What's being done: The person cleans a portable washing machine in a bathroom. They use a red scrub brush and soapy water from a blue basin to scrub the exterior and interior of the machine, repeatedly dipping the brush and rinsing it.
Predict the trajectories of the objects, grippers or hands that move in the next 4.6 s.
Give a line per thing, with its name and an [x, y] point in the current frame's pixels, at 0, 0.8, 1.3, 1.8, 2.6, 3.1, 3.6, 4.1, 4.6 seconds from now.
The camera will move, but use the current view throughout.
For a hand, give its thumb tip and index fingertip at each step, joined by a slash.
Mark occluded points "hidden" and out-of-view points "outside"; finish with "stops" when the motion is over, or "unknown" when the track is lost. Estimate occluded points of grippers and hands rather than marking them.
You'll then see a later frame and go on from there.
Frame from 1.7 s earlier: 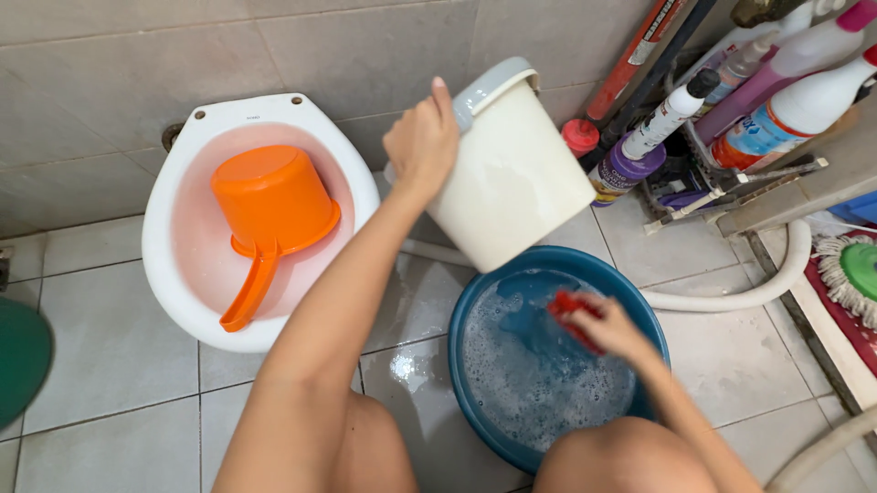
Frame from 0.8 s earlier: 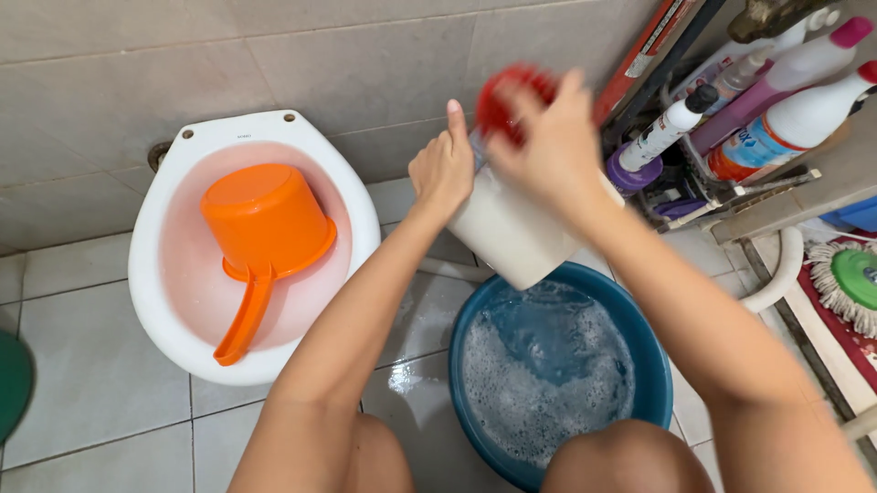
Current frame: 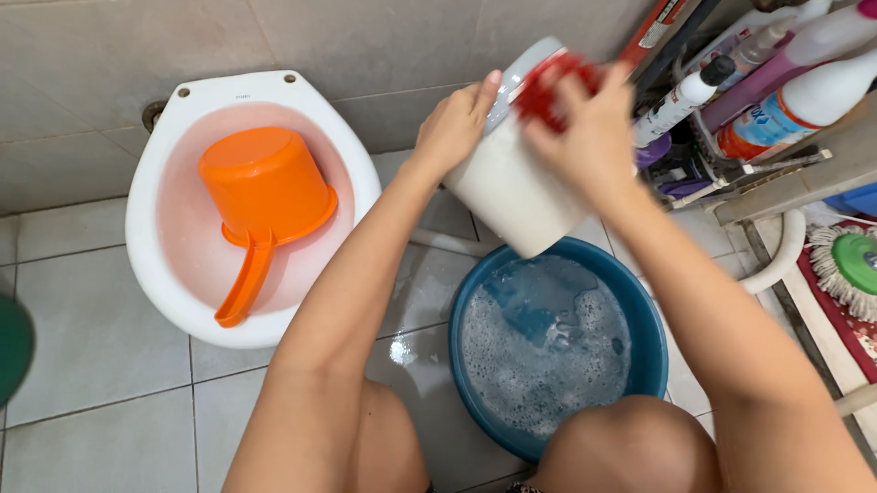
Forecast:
cream plastic tub with gray rim: [528, 164] [578, 136] [590, 115] [587, 114] [603, 113] [610, 113] [596, 122] [592, 131] [587, 138]
red scrub brush: [556, 90] [573, 118] [524, 163] [574, 95] [549, 104] [522, 136] [624, 84] [605, 99] [644, 120]
left hand: [493, 74]/[495, 98] [538, 65]/[535, 94] [533, 61]/[547, 68] [526, 69]/[548, 60] [494, 48]/[550, 65] [488, 40]/[554, 67] [547, 46]/[547, 72] [569, 60]/[534, 95] [566, 60]/[530, 110]
right hand: [539, 122]/[560, 75] [533, 163]/[551, 113] [519, 187]/[521, 135] [529, 149]/[544, 96] [537, 146]/[543, 88] [520, 162]/[525, 106] [592, 120]/[625, 77] [580, 130]/[611, 90] [617, 142]/[652, 108]

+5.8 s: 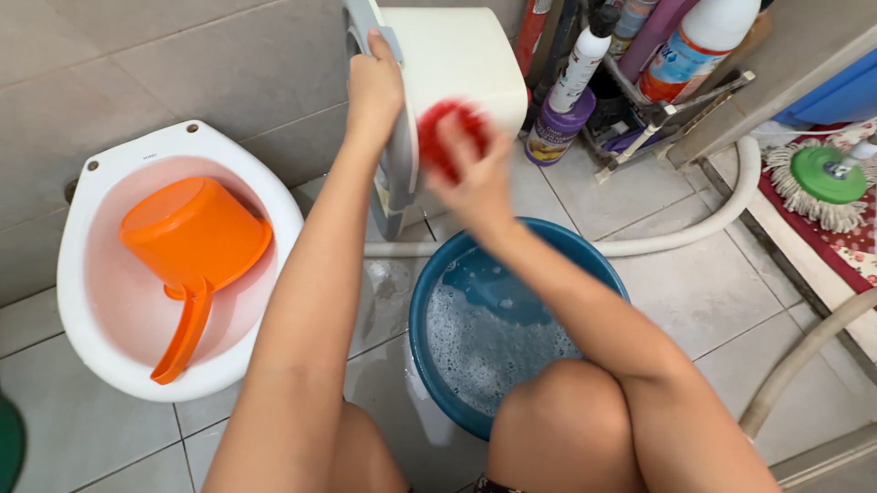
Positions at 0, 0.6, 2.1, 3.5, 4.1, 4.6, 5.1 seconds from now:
red scrub brush: [452, 140] [517, 131] [426, 136] [434, 146] [419, 202] [422, 139] [426, 127]
left hand: [375, 31]/[395, 76] [364, 23]/[388, 62] [375, 61]/[404, 61] [376, 56]/[400, 58] [376, 60]/[398, 66] [379, 66]/[411, 69] [369, 62]/[390, 58]
right hand: [454, 159]/[471, 112] [479, 158]/[503, 119] [425, 190]/[402, 165] [428, 196]/[410, 171] [426, 215]/[398, 195] [419, 177]/[406, 128] [422, 184]/[410, 136]

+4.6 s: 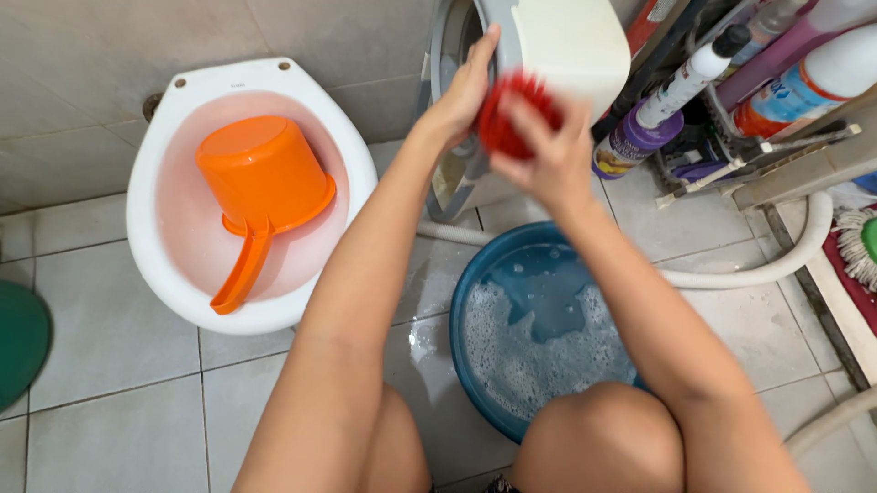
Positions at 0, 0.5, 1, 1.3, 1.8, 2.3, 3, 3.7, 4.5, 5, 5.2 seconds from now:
cream plastic tub with gray rim: [532, 79] [530, 75] [524, 90] [527, 91] [524, 89] [528, 81] [525, 71] [556, 121] [547, 180] [575, 182] [531, 162]
red scrub brush: [518, 118] [522, 106] [495, 200] [547, 258] [565, 79] [617, 95] [584, 142] [606, 237] [591, 337] stops
left hand: [487, 32]/[511, 42] [480, 25]/[492, 26] [479, 28]/[486, 33] [479, 19]/[492, 28] [490, 13]/[480, 22] [495, 20]/[486, 32] [504, 14]/[485, 31] [525, 162]/[512, 133] [582, 168]/[564, 172] [526, 181]/[511, 176] [469, 158]/[461, 148]
right hand: [500, 156]/[508, 102] [498, 164]/[507, 111] [497, 223]/[485, 185] [546, 290]/[540, 250] [538, 140]/[570, 85] [562, 116]/[607, 78] [542, 154]/[579, 124] [592, 241]/[610, 214] [576, 350]/[579, 314] stops

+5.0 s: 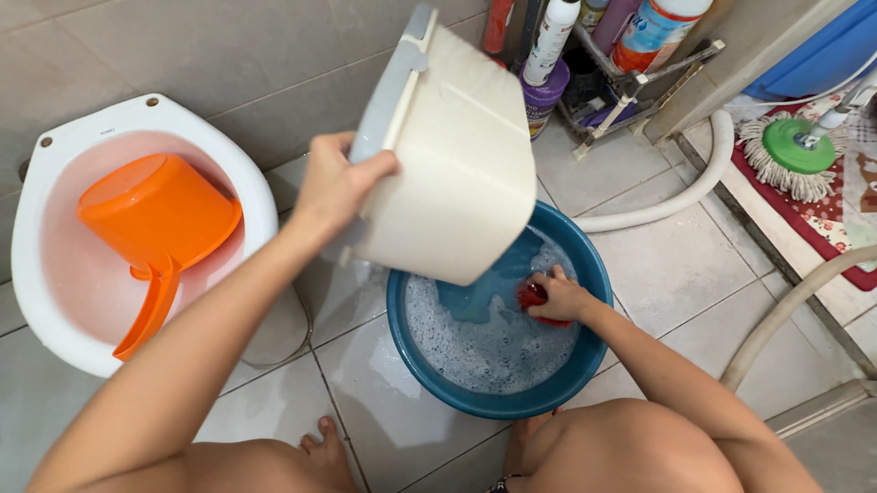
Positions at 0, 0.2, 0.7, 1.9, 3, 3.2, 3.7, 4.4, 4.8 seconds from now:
cream plastic tub with gray rim: [441, 153] [407, 145] [387, 143] [393, 146] [396, 152] [393, 156] [408, 149] [407, 152] [402, 153]
red scrub brush: [544, 300] [542, 298] [536, 292] [365, 134] [370, 101] [394, 94] [517, 281] [392, 130] [400, 141]
left hand: [389, 163]/[384, 162] [342, 153]/[338, 146] [312, 150]/[308, 136] [282, 119]/[307, 146] [296, 125]/[315, 161] [295, 125]/[314, 165] [301, 120]/[321, 149] [334, 129]/[342, 154] [333, 127]/[335, 152]
right hand: [529, 316]/[529, 281] [530, 314]/[527, 280] [524, 293]/[520, 270] [364, 161]/[367, 123] [358, 131]/[363, 94] [384, 124]/[391, 91] [498, 276]/[503, 258] [366, 169]/[365, 136] [380, 180]/[379, 146]

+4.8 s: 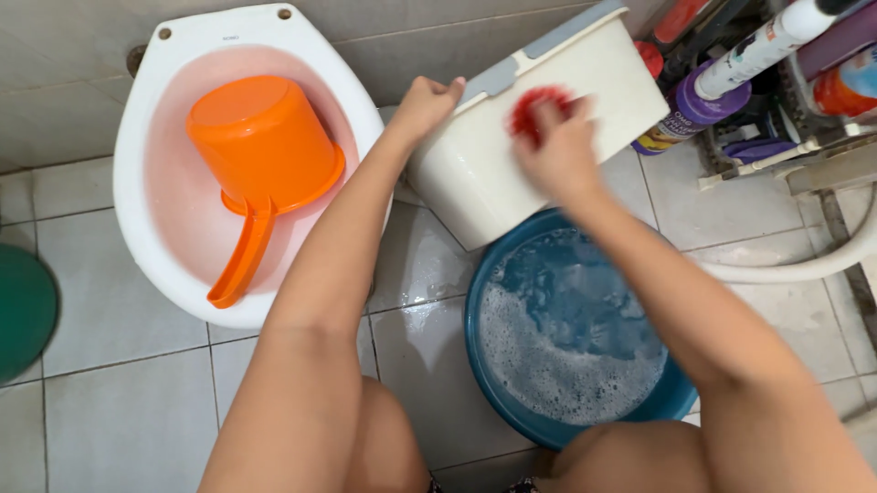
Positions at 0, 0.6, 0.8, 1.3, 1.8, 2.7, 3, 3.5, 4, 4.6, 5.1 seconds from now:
cream plastic tub with gray rim: [528, 126] [533, 122] [534, 123] [536, 118] [535, 117] [535, 117] [532, 127] [540, 124] [545, 112] [535, 118] [548, 120]
red scrub brush: [543, 116] [573, 161] [526, 205] [579, 177] [562, 183] [531, 161] [595, 276] [516, 156] [576, 59] [682, 107] [626, 218]
left hand: [463, 77]/[452, 104] [474, 89]/[442, 103] [473, 86]/[442, 102] [471, 84]/[438, 98] [472, 80]/[439, 95] [473, 82]/[439, 96] [468, 97]/[452, 67] [490, 78]/[465, 61] [492, 76]/[465, 62] [492, 82]/[467, 68] [501, 79]/[472, 66]
right hand: [504, 156]/[515, 115] [554, 181]/[569, 145] [528, 218]/[538, 179] [555, 199]/[568, 161] [532, 225]/[540, 180] [526, 185]/[532, 145] [581, 285]/[598, 250] [523, 178]/[528, 134] [566, 81]/[576, 47] [652, 119]/[676, 92] [619, 214]/[599, 192]

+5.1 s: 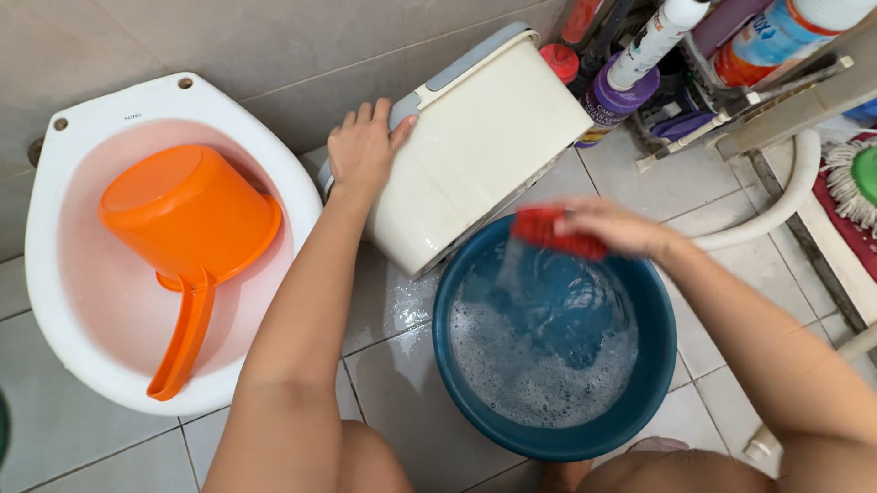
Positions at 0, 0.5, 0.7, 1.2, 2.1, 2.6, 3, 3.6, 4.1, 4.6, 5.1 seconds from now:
cream plastic tub with gray rim: [469, 151] [463, 153] [464, 147] [463, 148] [460, 150] [457, 154] [459, 154] [458, 151] [459, 170] [451, 166] [451, 166]
red scrub brush: [559, 231] [498, 42] [469, 68] [531, 34] [434, 122] [521, 58] [514, 48] [573, 116] [557, 256] [525, 161] [493, 197]
left hand: [414, 121]/[385, 112] [412, 132]/[384, 120] [412, 132]/[383, 120] [413, 132]/[383, 124] [400, 120]/[381, 123] [393, 122]/[380, 131] [393, 123]/[381, 134] [399, 119]/[384, 126] [390, 117]/[370, 120] [405, 124]/[382, 108] [403, 126]/[380, 113]
right hand: [550, 230]/[531, 209] [458, 86]/[465, 49] [469, 86]/[469, 53] [495, 65]/[505, 32] [436, 144]/[432, 104] [487, 83]/[496, 48] [481, 73]/[485, 46] [565, 131]/[575, 105] [552, 251]/[546, 228] [498, 197]/[506, 162] [490, 218]/[499, 175]

